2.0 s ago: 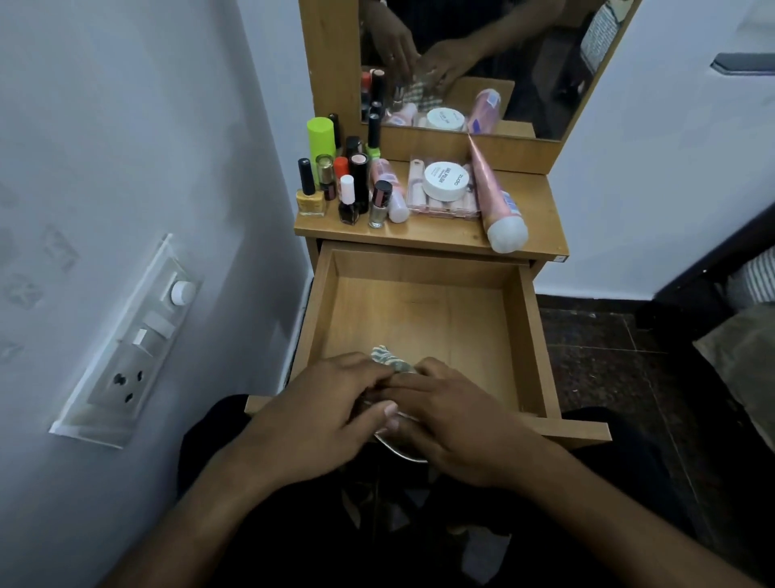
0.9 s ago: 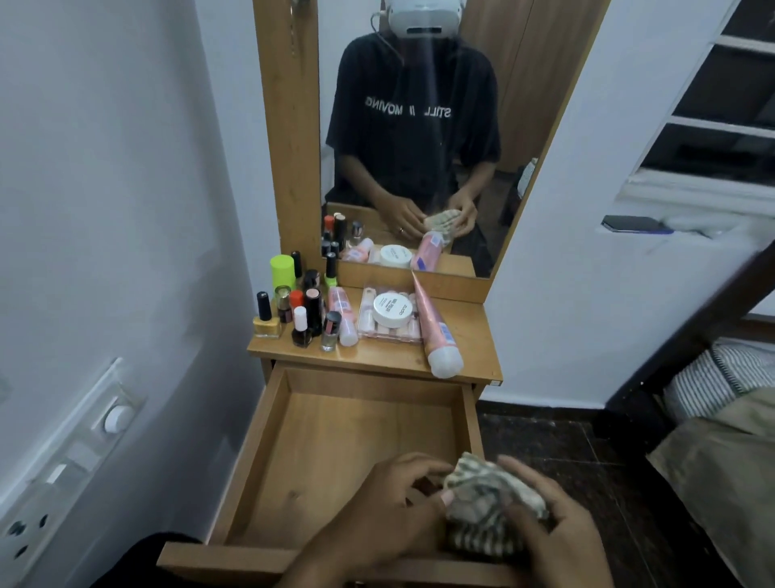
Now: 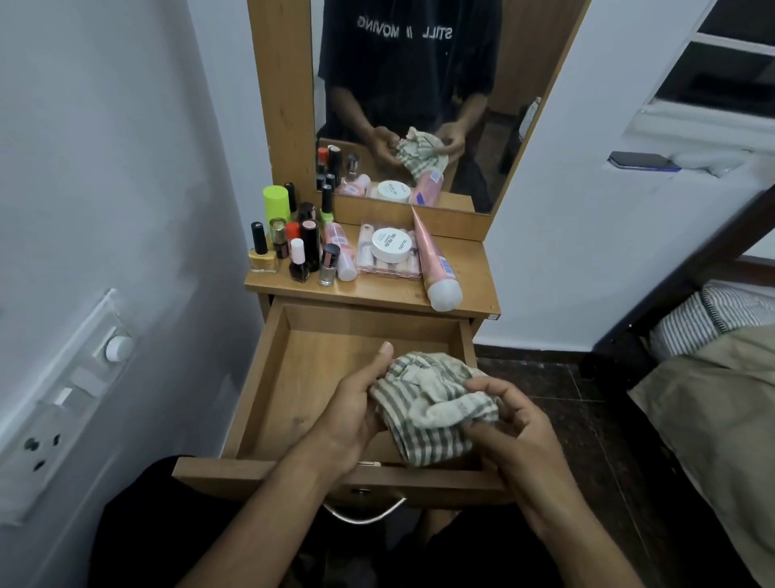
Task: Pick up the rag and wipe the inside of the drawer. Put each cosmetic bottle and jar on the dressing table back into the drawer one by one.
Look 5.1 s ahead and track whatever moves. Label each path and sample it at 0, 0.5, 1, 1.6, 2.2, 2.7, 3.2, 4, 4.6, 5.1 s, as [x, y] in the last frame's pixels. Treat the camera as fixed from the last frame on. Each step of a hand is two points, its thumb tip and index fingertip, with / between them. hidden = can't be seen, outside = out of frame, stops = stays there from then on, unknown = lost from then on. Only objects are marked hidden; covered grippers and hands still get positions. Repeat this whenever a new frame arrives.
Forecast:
green checked rag: [430, 407] [446, 401] [433, 418] [437, 395] [480, 249] [469, 253] [477, 260] stops
dark nail polish with white cap: [298, 261] [298, 261] [298, 261] [298, 261] [298, 261] [298, 261] [298, 261] [299, 258] [280, 283] [280, 312]
clear nail polish with black cap: [328, 264] [328, 264] [328, 264] [328, 264] [328, 264] [328, 264] [328, 264] [334, 262] [322, 333] [302, 327]
left hand: [396, 347]/[428, 369] [420, 402]/[407, 362] [411, 406]/[421, 382] [423, 369]/[424, 365] [403, 358]/[412, 372] [399, 357]/[409, 373] [352, 334]/[359, 334] [312, 259]/[290, 242] [289, 288]/[278, 275] [289, 316]/[277, 303]
right hand: [452, 427]/[462, 388] [499, 378]/[476, 384] [452, 421]/[456, 380] [446, 425]/[447, 409] [493, 254]/[501, 239] [467, 258]/[491, 248] [385, 282]/[384, 269] [319, 256]/[341, 240] [313, 331]/[325, 316] [290, 329]/[287, 314]

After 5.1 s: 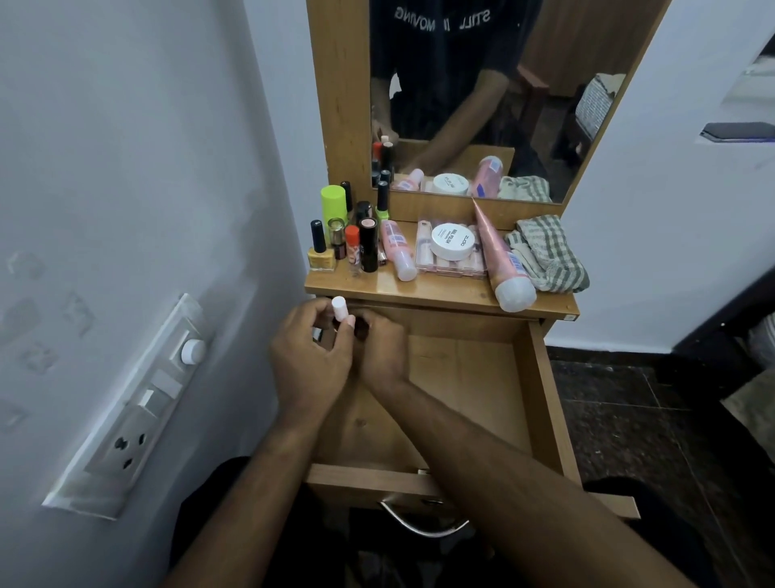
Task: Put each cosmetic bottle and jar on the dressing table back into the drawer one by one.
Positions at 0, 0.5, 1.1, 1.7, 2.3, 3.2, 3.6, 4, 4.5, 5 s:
dark nail polish with white cap: [341, 315] [345, 323] [348, 325] stops
clear nail polish with black cap: [360, 329] [356, 323] [354, 321] [350, 316] stops
yellow nail polish with black cap: [320, 249] [320, 249] [320, 249] [320, 249] [320, 249] [310, 245] [321, 300] [341, 336] [345, 336] [345, 343]
lip balm with orange cap: [354, 246] [354, 246] [354, 246] [354, 246] [354, 246] [351, 248] [344, 239] [390, 320] [379, 328] [371, 324]
left hand: [350, 319]/[338, 305] [354, 328]/[346, 318] [353, 326]/[344, 319] [354, 333]/[346, 320] [318, 292]/[314, 283] [316, 238]/[316, 217] [330, 294]/[319, 272] [351, 335]/[345, 315] [362, 337]/[345, 334] [365, 344]/[345, 334]
right hand: [348, 331]/[344, 316] [356, 337]/[354, 330] [370, 342]/[366, 328] [368, 346]/[365, 338] [380, 258]/[386, 248] [356, 235]/[345, 227] [344, 235]/[348, 216] [388, 322]/[393, 302] [375, 329]/[377, 310] [367, 333]/[370, 319]

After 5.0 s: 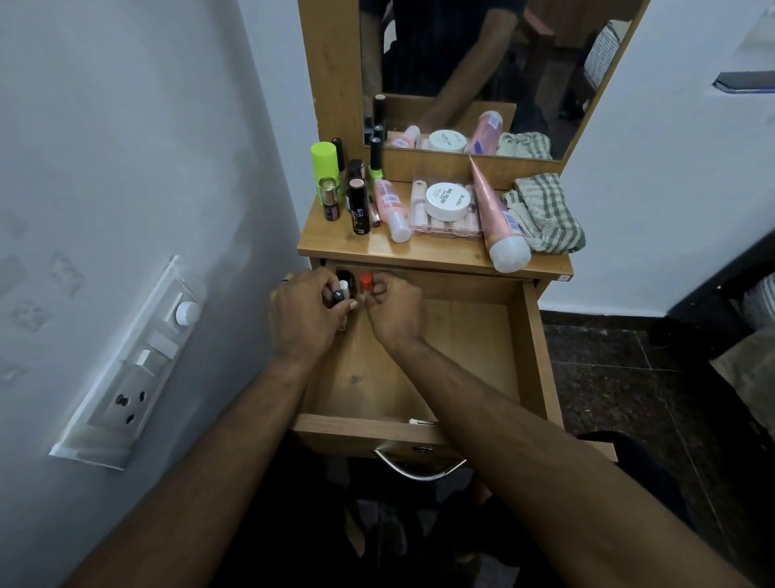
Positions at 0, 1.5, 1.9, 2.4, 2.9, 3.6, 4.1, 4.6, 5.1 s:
lip balm with orange cap: [366, 287] [360, 281] [362, 283] [372, 293] hidden hidden [337, 326] stops
black lipstick with pink top: [360, 207] [360, 207] [360, 207] [360, 207] [360, 207] [360, 207] [360, 207] [359, 198] [377, 285]
left hand: [359, 306]/[339, 297] [357, 300]/[338, 294] [349, 289]/[336, 294] [319, 274]/[326, 288] [330, 293]/[333, 292] [335, 275]/[326, 263] [378, 215]/[350, 172] [372, 194]/[354, 184] [389, 291]/[380, 274]
right hand: [362, 296]/[364, 282] [357, 292]/[371, 282] [351, 292]/[367, 279] [360, 301]/[368, 285] [337, 324]/[337, 310] [335, 333]/[346, 307] [366, 319]/[374, 300] [378, 295]/[392, 290] [404, 220]/[414, 207]

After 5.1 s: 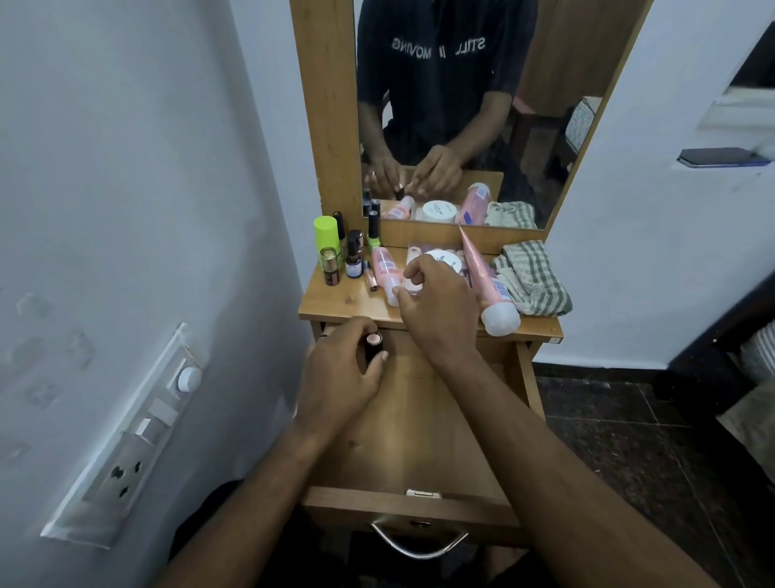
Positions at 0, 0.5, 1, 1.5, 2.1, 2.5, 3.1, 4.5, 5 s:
pale blue nail polish with black cap: [354, 258] [354, 258] [354, 258] [350, 259] [380, 325] [362, 376] [357, 379] hidden hidden
nail polish with gold cap: [329, 267] [329, 267] [329, 267] [329, 267] [329, 267] [329, 267] [329, 264] [396, 333] [392, 343]
left hand: [385, 355]/[376, 339] [372, 359]/[360, 346] [376, 359]/[361, 347] [374, 356]/[360, 346] [346, 343]/[342, 335] [325, 329]/[323, 319] [338, 270]/[317, 253] [400, 342]/[392, 328] [385, 350]/[387, 340]
right hand: [399, 287]/[408, 276] [395, 330]/[401, 325] [365, 274]/[368, 270] [353, 246]/[348, 242] [383, 307]/[387, 296] [364, 367]/[361, 354] [361, 376]/[349, 363] [406, 337]/[411, 329] [388, 341]/[392, 342]

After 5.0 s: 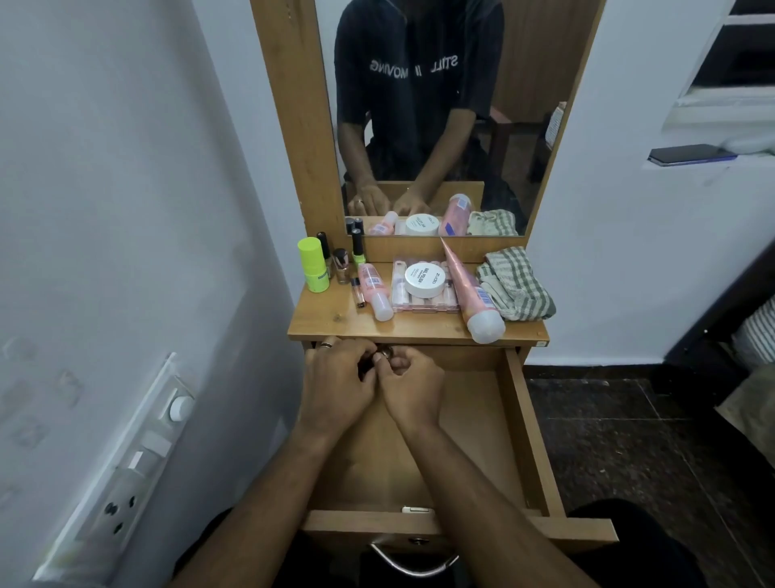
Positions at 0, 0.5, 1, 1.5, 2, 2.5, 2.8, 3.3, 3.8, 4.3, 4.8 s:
nail polish with gold cap: [381, 356] [369, 359] [365, 365] [361, 360] stops
small glass bottle with wide dark cap: [341, 265] [343, 264] [344, 262] [346, 261] [340, 379] [344, 395] [346, 395] [338, 402] [338, 400] [336, 405] [334, 406]
lime nail polish with black cap: [358, 247] [358, 247] [358, 247] [358, 247] [358, 247] [358, 247] [358, 247] [356, 250] [370, 236] [378, 406] [355, 418]
left hand: [375, 364]/[376, 355] [340, 250]/[342, 241] [342, 265]/[350, 250] [348, 256]/[349, 245] [351, 384]/[343, 367] [357, 406]/[347, 389] [365, 403]/[348, 390] [357, 404]/[342, 395] [354, 403]/[340, 392] [348, 406]/[337, 391] [345, 414]/[340, 380]
right hand: [377, 355]/[382, 356] [363, 361]/[369, 358] [375, 372]/[372, 355] [382, 378]/[370, 363] [384, 369]/[382, 367] [365, 304]/[369, 304] [359, 229]/[359, 227] [353, 243]/[347, 230] [375, 228]/[377, 215] [379, 403]/[376, 386] [354, 413]/[353, 397]

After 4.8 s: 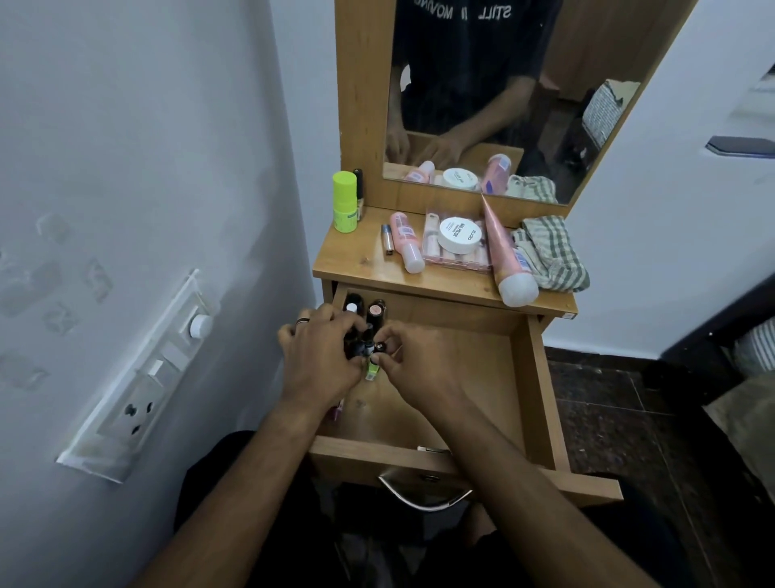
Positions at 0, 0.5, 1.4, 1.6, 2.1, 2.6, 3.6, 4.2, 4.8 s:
neon green cylindrical bottle: [345, 201] [345, 201] [349, 197] [346, 193] [360, 371] [360, 380] [359, 368] [355, 375] [355, 375]
beige bottle with tall black cap: [360, 192] [360, 192] [360, 192] [360, 192] [360, 192] [360, 192] [356, 194] [368, 215] [364, 415]
left hand: [364, 358]/[363, 324] [345, 335]/[352, 324] [365, 189]/[350, 167] [363, 183]/[344, 165] [384, 381]/[370, 342] [378, 395]/[371, 363] [387, 380]/[375, 354] [338, 339]/[351, 345] [337, 342]/[351, 342]
right hand: [374, 358]/[375, 343] [376, 365]/[368, 341] [394, 359]/[387, 330] [394, 356]/[391, 330] [397, 353]/[399, 331] [396, 355]/[398, 334] [359, 176]/[354, 176] [388, 201]/[379, 187] [370, 417]/[355, 403]

